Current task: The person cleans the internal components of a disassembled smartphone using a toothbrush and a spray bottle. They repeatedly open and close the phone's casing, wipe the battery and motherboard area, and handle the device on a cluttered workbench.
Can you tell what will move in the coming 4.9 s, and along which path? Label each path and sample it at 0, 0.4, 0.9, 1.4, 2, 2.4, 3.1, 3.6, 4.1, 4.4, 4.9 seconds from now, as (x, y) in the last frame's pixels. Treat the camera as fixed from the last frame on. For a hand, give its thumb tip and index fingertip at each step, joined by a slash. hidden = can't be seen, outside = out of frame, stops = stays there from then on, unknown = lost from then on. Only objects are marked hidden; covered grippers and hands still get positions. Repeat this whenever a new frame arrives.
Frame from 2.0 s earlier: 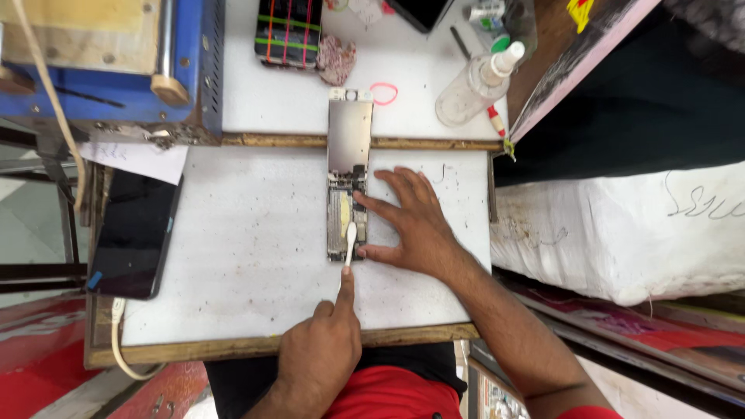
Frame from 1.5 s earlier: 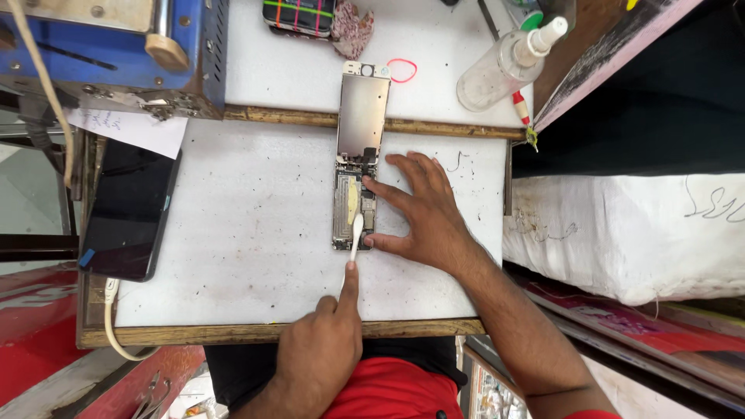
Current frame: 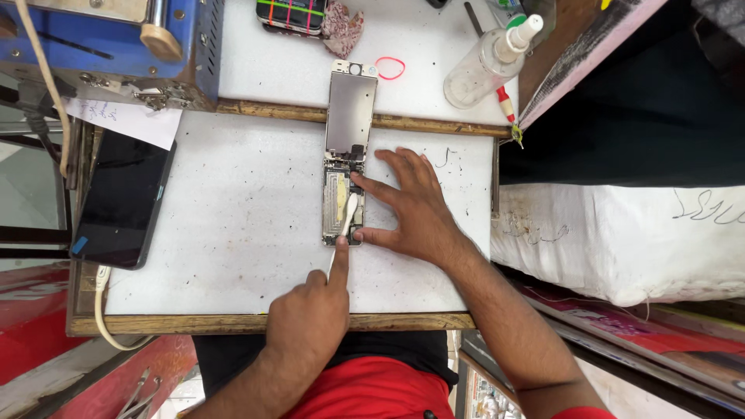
white toothbrush: (339, 251) (338, 269) (337, 268) (292, 285) (315, 294) (312, 239) (329, 256) (334, 244) (336, 254) (338, 247) (336, 245)
left hand: (334, 294)/(342, 247) (330, 305)/(339, 255) (330, 309)/(339, 254) (287, 320)/(291, 269) (297, 309)/(319, 278) (295, 270)/(324, 226) (316, 293)/(329, 251) (323, 285)/(339, 243) (326, 288)/(338, 246) (328, 289)/(339, 243) (329, 282)/(342, 237)
right hand: (357, 242)/(353, 178) (360, 243)/(355, 179) (360, 241)/(356, 177) (363, 242)/(359, 178) (379, 266)/(371, 244) (363, 264)/(361, 233) stops

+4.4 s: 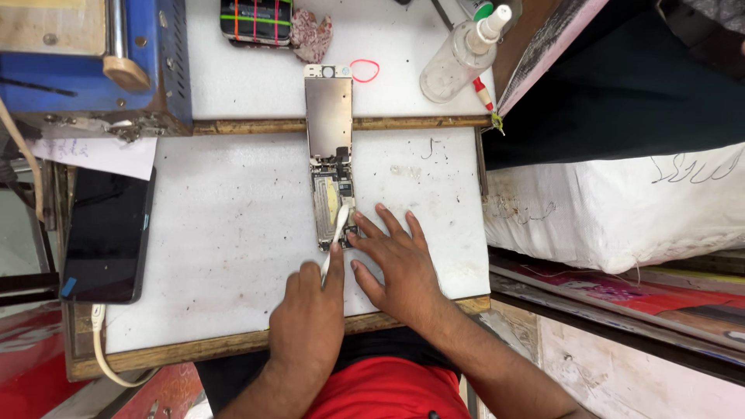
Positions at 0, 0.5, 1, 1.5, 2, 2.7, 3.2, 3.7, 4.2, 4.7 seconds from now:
white toothbrush: (331, 254) (329, 252) (325, 257) (322, 259) (327, 245) (329, 251) (335, 269) (332, 250) (326, 244) (331, 269)

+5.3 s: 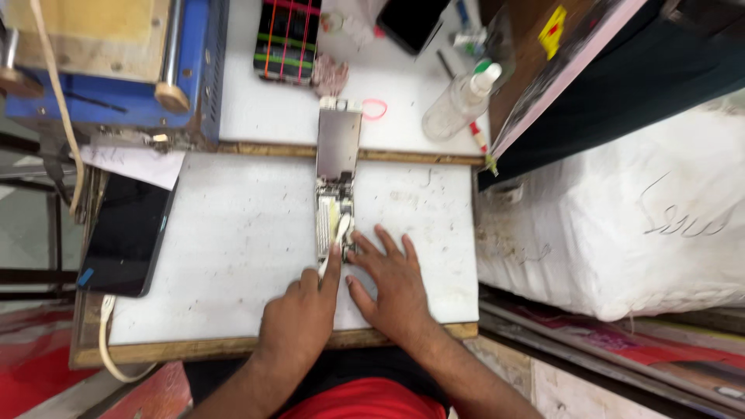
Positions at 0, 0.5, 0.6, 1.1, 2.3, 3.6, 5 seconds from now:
white toothbrush: (329, 258) (328, 262) (322, 237) (325, 252) (319, 271) (226, 261) (338, 303)
left hand: (317, 303)/(330, 253) (315, 294)/(329, 246) (314, 283)/(325, 237) (313, 289)/(328, 241) (310, 304)/(324, 257) (343, 282)/(335, 256) (334, 346)/(335, 300)

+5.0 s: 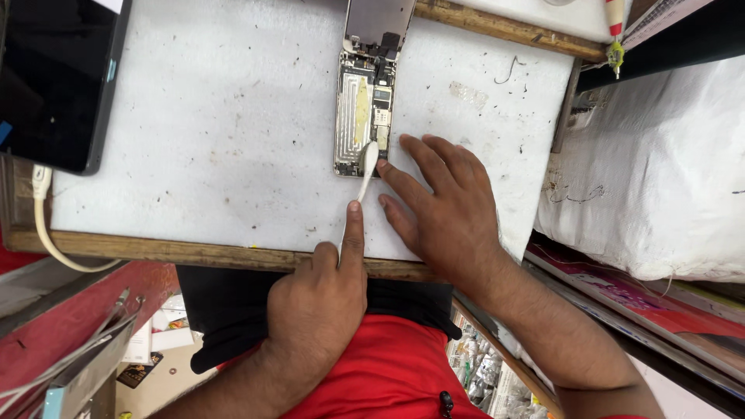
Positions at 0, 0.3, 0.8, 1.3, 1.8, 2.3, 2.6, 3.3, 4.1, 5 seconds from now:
white toothbrush: (354, 216) (356, 218) (356, 202) (355, 212) (353, 214) (349, 215) (346, 217) (347, 232) (352, 217) (346, 238)
left hand: (343, 262)/(351, 212) (347, 266)/(351, 213) (348, 259)/(352, 201) (346, 260)/(353, 203) (347, 262)/(350, 206) (346, 258)/(350, 201) (345, 261)/(347, 204) (353, 268)/(350, 215) (345, 267)/(354, 212) (352, 278)/(352, 221)

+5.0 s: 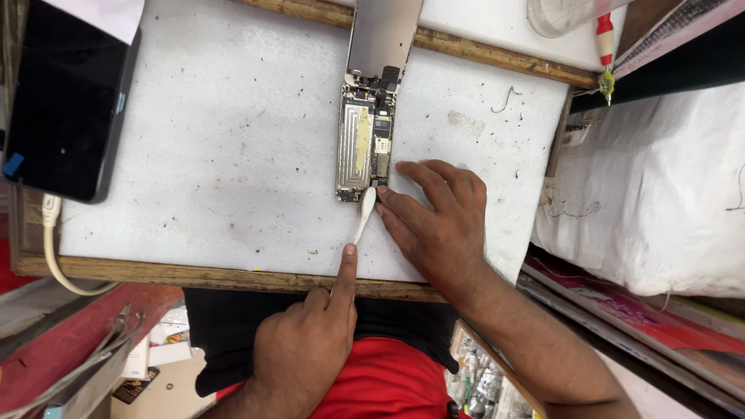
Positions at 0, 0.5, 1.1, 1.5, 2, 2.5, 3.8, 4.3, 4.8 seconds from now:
white toothbrush: (348, 258) (353, 236) (331, 230) (288, 170) (288, 170) (288, 170) (324, 250) (348, 252) (237, 166)
left hand: (353, 297)/(353, 240) (346, 285)/(352, 232) (334, 269)/(326, 215) (157, 113)/(75, 38) (140, 124)/(78, 46) (159, 112)/(64, 25) (325, 286)/(329, 237) (332, 295)/(345, 242) (259, 216)/(223, 159)

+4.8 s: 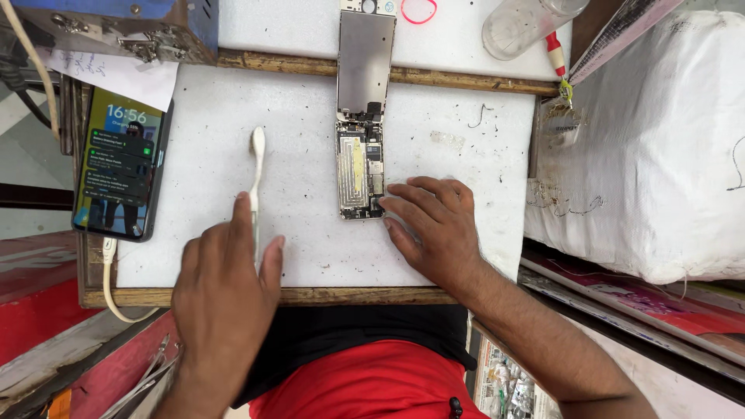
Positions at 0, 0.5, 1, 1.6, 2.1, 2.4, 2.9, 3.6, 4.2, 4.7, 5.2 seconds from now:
white toothbrush: (254, 203) (254, 202) (254, 202) (352, 98) hidden hidden hidden hidden hidden hidden hidden
left hand: (275, 243)/(241, 198) (401, 357)/(404, 325) (334, 274)/(319, 242) (347, 119)/(362, 83) (395, 91)/(405, 57) (327, 236)/(332, 214) (381, 244)/(375, 216) (381, 230)/(369, 218) (357, 226)/(369, 206) (359, 221)/(370, 200) (359, 232)/(368, 209)
right hand: (391, 221)/(386, 202) (402, 216)/(395, 198) (401, 218)/(394, 202) (399, 215)/(388, 201) (402, 219)/(390, 204) (404, 233)/(393, 221) (400, 232)/(399, 215) (390, 232)/(392, 216) (392, 218)/(388, 206) (394, 216)/(386, 201) (393, 226)/(383, 209)

